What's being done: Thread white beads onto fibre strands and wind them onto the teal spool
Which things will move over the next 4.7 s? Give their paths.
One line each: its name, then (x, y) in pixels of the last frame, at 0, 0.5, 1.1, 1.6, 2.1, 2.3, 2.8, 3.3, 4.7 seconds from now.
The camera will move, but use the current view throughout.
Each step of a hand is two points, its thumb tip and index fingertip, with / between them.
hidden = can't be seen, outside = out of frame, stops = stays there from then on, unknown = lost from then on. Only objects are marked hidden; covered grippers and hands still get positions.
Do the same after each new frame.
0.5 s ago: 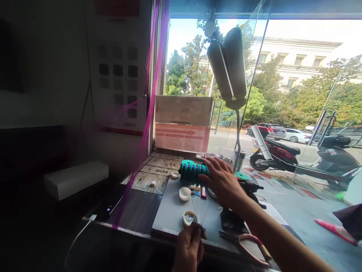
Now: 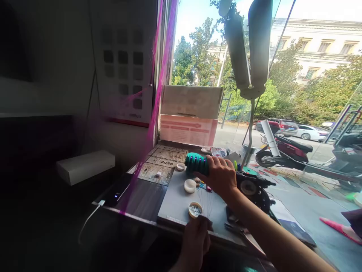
thin fibre strands: (206, 204) (199, 193) (189, 178) (186, 189) (194, 150) (192, 148) (193, 156) (196, 179) (198, 163)
left hand: (209, 215)/(211, 230) (174, 242)/(173, 246) (191, 180)/(189, 184) (191, 194)/(184, 197) (194, 154)/(192, 149) (193, 151)/(191, 149) (197, 162)/(195, 165) (201, 185)/(197, 183) (202, 165)/(197, 168)

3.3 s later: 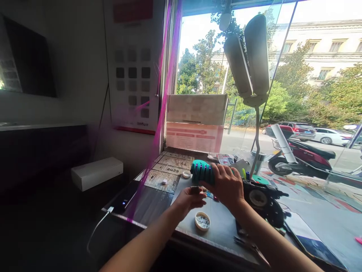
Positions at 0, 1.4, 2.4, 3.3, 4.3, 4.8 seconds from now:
thin fibre strands: (203, 187) (204, 171) hidden (211, 164) (213, 164) (215, 165)
left hand: (207, 194)/(204, 191) (207, 174)/(203, 176) (206, 172)/(201, 175) (212, 166)/(209, 166) unknown
right hand: (201, 180)/(213, 164) (204, 179)/(213, 164) (202, 176)/(211, 163) (205, 178)/(213, 164) (212, 179)/(213, 163) (212, 179)/(216, 164)

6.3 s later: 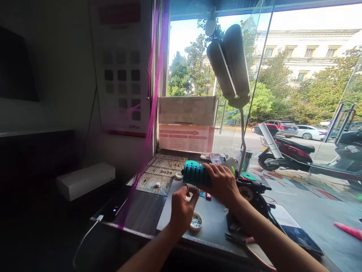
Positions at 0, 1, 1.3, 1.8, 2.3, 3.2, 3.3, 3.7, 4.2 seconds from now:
thin fibre strands: (194, 187) (201, 161) (207, 158) (202, 161) (199, 160) (200, 191) (201, 187) (204, 159) (204, 159)
left hand: (198, 189)/(198, 192) (205, 154)/(205, 156) (208, 162)/(206, 158) (204, 165)/(202, 169) (202, 163)/(201, 154) (207, 204)/(202, 208) (203, 185)/(199, 189) (204, 161)/(204, 158) (207, 159)/(206, 162)
right hand: (201, 180)/(203, 166) (207, 181)/(205, 162) (209, 182)/(206, 163) (207, 184)/(206, 165) (203, 181)/(205, 165) (207, 181)/(207, 166) stops

